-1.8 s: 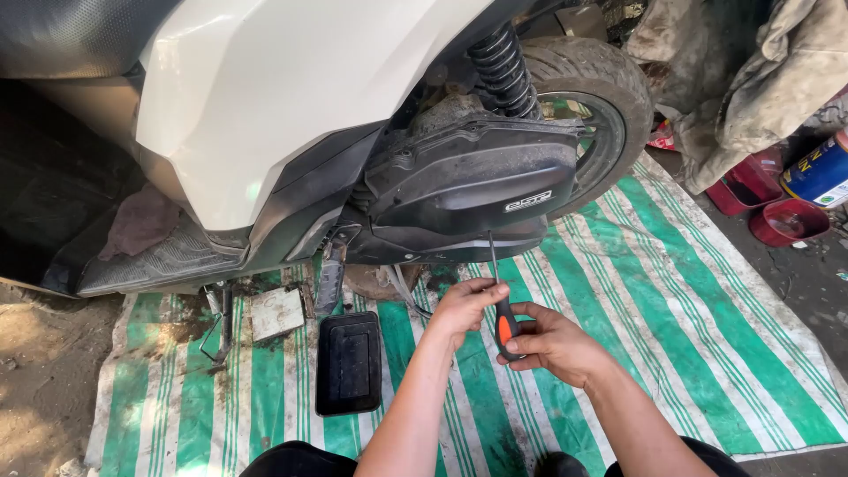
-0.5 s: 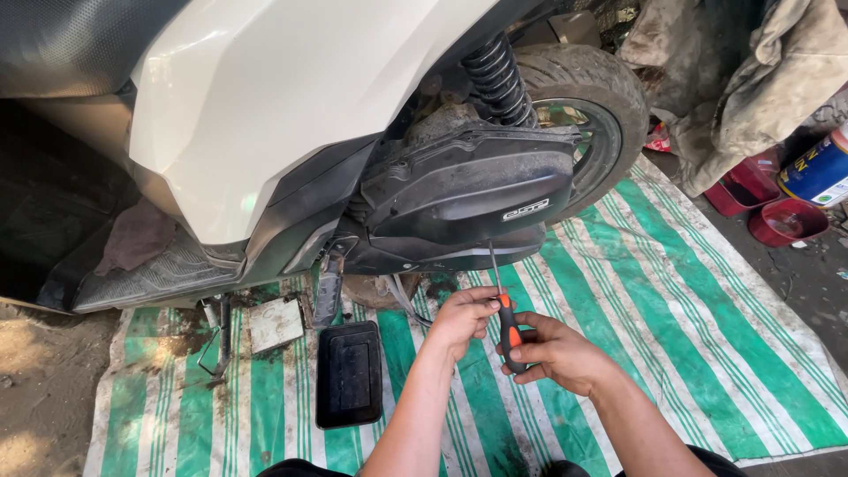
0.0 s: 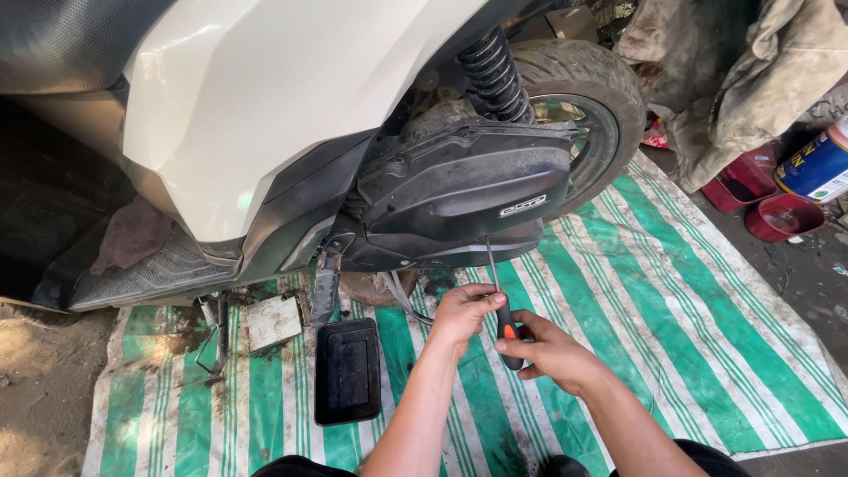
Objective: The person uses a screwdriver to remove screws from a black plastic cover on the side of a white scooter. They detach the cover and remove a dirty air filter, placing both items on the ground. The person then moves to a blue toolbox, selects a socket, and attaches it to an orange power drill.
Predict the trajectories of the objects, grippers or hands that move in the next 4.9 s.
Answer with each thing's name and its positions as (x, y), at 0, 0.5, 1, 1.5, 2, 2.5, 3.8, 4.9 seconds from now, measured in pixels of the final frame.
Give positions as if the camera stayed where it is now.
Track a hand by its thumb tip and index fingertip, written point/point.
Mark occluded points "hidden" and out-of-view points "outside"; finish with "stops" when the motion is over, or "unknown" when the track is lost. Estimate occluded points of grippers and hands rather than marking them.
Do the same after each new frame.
orange and black screwdriver: (504, 313) (504, 311) (500, 313) (506, 309) (506, 317) (508, 316) (505, 312) (511, 356)
left hand: (506, 295)/(501, 293) (503, 290)/(500, 284) (499, 262)/(495, 271) (481, 243)/(486, 244) (496, 231)/(480, 238) (495, 229)/(481, 239) (495, 231)/(480, 242) (452, 258)/(454, 248)
right hand: (497, 341)/(497, 326) (499, 342)/(498, 329) (495, 340)/(494, 329) (498, 280)/(491, 279) (499, 285)/(487, 282) (493, 280)/(486, 279) (484, 271)/(487, 259) (484, 313)/(484, 288)

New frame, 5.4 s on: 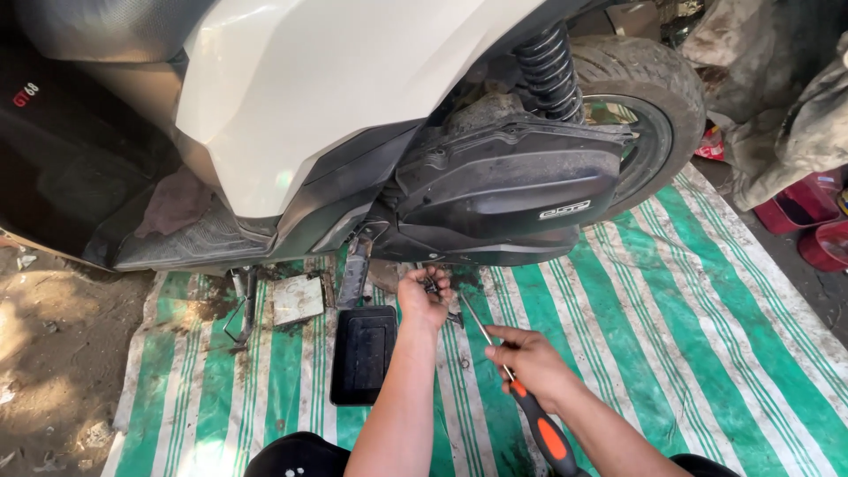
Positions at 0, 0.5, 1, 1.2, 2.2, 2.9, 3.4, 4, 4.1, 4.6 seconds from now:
orange and black screwdriver: (518, 391) (513, 369) (511, 347) (513, 348) (487, 312) (470, 299) (463, 293) (463, 261) (462, 259) (456, 298)
left hand: (427, 271)/(430, 270) (449, 230)/(437, 231) (449, 233)/(435, 236) (453, 236)/(441, 238) (451, 235)/(441, 235) (452, 229)/(450, 229) (448, 229)/(453, 226) (452, 229)/(455, 231) (445, 226)/(452, 228) (447, 219)/(455, 245)
right hand: (486, 352)/(485, 328) (513, 392)/(500, 341) (507, 371)/(504, 316) (510, 370)/(505, 320) (482, 331)/(483, 281) (463, 308)/(469, 272) (455, 301)/(454, 268) (459, 303)/(471, 268) (457, 302)/(474, 266) (444, 301)/(447, 281)

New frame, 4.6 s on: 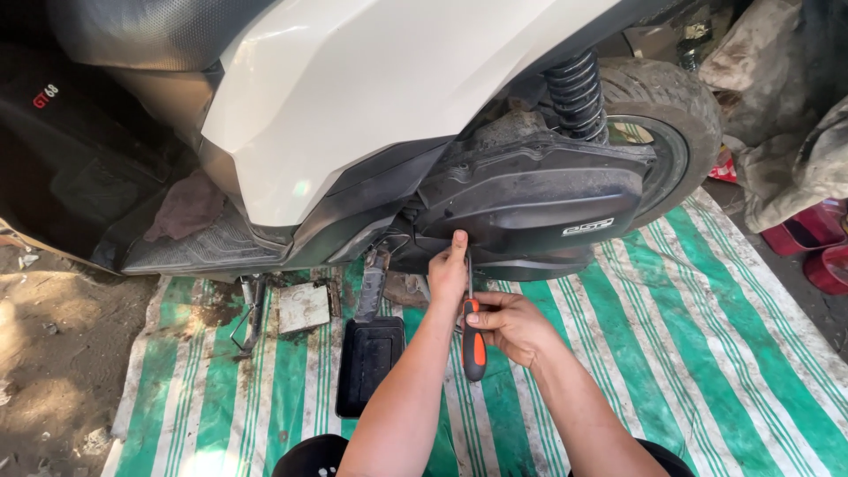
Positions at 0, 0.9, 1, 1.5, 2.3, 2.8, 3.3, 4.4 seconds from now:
right hand: (460, 319)/(462, 298) (458, 345)/(455, 336) (459, 344)/(453, 342) (457, 356)/(460, 354) (468, 366)/(462, 352) (483, 372)/(466, 355) (481, 365)/(470, 352) (484, 363)/(465, 350)

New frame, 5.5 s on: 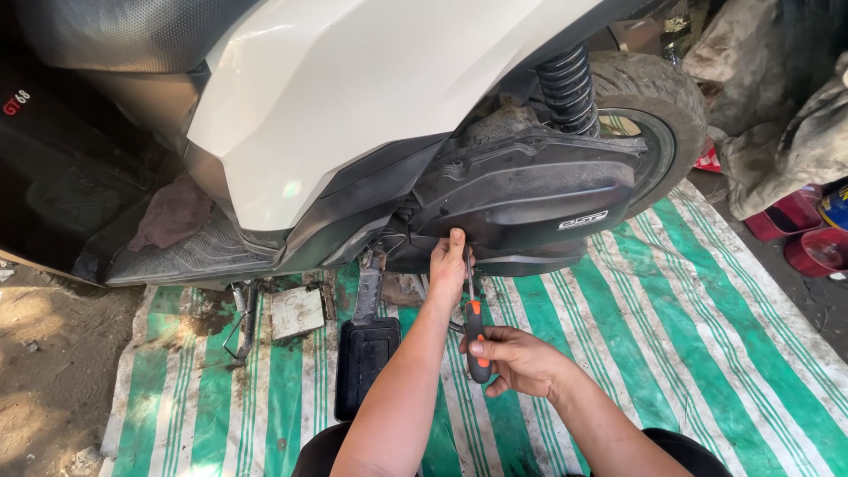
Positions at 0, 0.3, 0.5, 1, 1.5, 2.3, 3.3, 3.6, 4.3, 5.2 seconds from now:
right hand: (469, 346)/(461, 342) (472, 351)/(459, 333) (472, 339)/(458, 334) (461, 337)/(456, 334) (462, 333)/(450, 328) (461, 319)/(452, 310) (476, 304)/(461, 294) (464, 301)/(461, 291) (470, 284)/(461, 281) (465, 283)/(462, 275)

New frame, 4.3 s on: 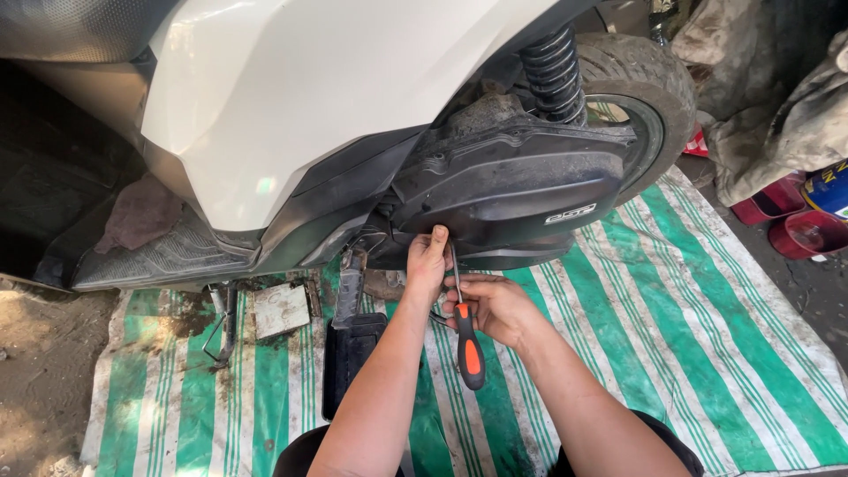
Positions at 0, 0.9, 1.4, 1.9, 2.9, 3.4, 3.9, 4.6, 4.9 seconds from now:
orange and black screwdriver: (464, 319) (461, 319) (463, 321) (469, 320) (483, 350) (509, 328) (513, 312) (464, 355) (440, 386)
black plastic air filter cover: (510, 184) (510, 184) (510, 184) (510, 184) (507, 197) (507, 199) (512, 203) (515, 209) (526, 242)
left hand: (444, 221)/(449, 260) (445, 223)/(452, 256) (448, 224)/(451, 255) (444, 220)/(450, 245) (445, 225)/(449, 242) (448, 229)/(447, 238) (447, 234)/(439, 241) (433, 234)/(432, 248) (460, 277)/(444, 286)
right hand: (456, 284)/(448, 281) (452, 283)/(448, 274) (453, 285)/(449, 273) (457, 281)/(452, 264) (466, 322)/(460, 303) (487, 298)/(478, 278) (541, 208)/(493, 247) (547, 222)/(522, 226) (565, 267)/(546, 253)

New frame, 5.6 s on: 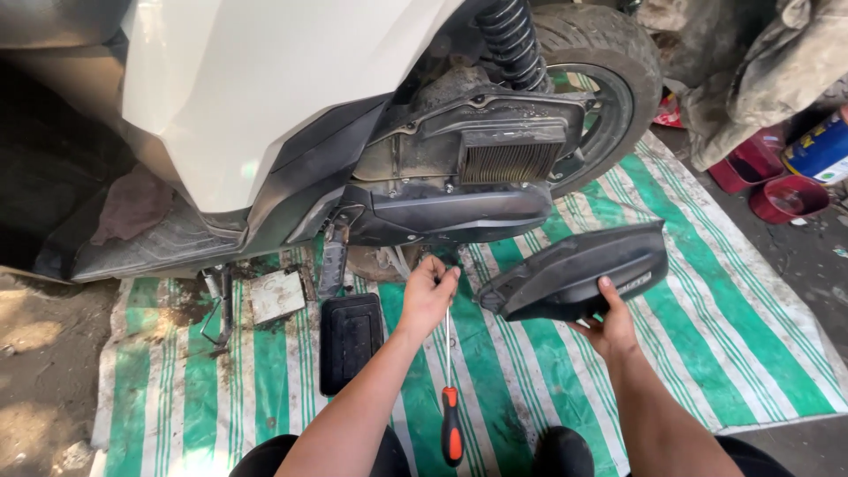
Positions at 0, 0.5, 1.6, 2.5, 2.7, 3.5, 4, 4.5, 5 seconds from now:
orange and black screwdriver: (449, 387) (460, 395) (437, 389) (435, 383) (437, 381) (450, 372) (441, 376) (447, 382) (466, 346)
black plastic air filter cover: (578, 274) (550, 301) (545, 315) stops
left hand: (455, 271)/(446, 280) (426, 266)/(439, 281) (411, 260)/(428, 266) (410, 259)/(426, 266) (411, 258)/(427, 264) (427, 249)/(442, 257) (415, 252)/(431, 258) (415, 248)/(430, 255) (412, 210)/(430, 216)
right hand: (604, 276)/(595, 286) (568, 288)/(580, 318) (593, 151)/(597, 143) (580, 145)/(592, 141) (582, 141)/(591, 140) (583, 142)/(586, 145) (574, 154)/(574, 98) (530, 139)/(556, 102) (540, 141)/(560, 113)

